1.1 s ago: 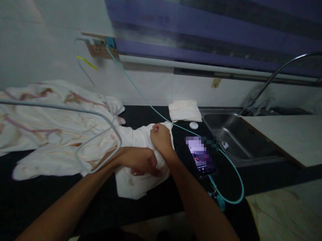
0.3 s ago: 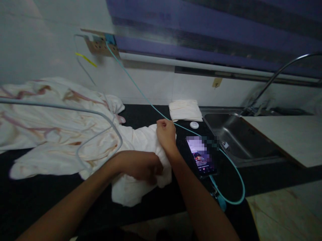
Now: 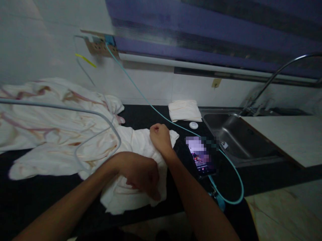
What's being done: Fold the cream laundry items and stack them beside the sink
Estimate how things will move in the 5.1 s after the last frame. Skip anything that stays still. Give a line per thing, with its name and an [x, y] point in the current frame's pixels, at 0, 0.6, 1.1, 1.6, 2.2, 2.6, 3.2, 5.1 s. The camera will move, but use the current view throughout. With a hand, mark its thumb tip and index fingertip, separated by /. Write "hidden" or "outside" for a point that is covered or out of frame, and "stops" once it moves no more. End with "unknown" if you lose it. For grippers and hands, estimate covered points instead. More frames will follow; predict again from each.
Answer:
cream garment: [138, 157] [141, 157] [137, 168] [140, 168] [140, 167] [138, 166] [136, 165] [128, 175]
left hand: [155, 200]/[139, 192] [172, 191]/[162, 193] [155, 177]/[152, 184] [157, 141]/[158, 134] [149, 132]/[143, 132] [148, 128]/[138, 136] [139, 123]/[131, 127] [131, 240]/[142, 208]
right hand: [153, 129]/[150, 131] [150, 128]/[148, 128] [155, 129]/[156, 119] [154, 149]/[158, 138] [156, 148]/[161, 137] [163, 136]/[163, 132] [156, 139]/[160, 130] [152, 142]/[162, 131]

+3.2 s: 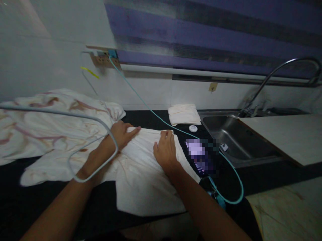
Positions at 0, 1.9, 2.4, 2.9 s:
cream garment: [138, 169] [131, 179] [129, 182] [121, 180]
left hand: [140, 128]/[133, 132] outside/[146, 211] [123, 207]/[139, 224] [90, 223]/[106, 193]

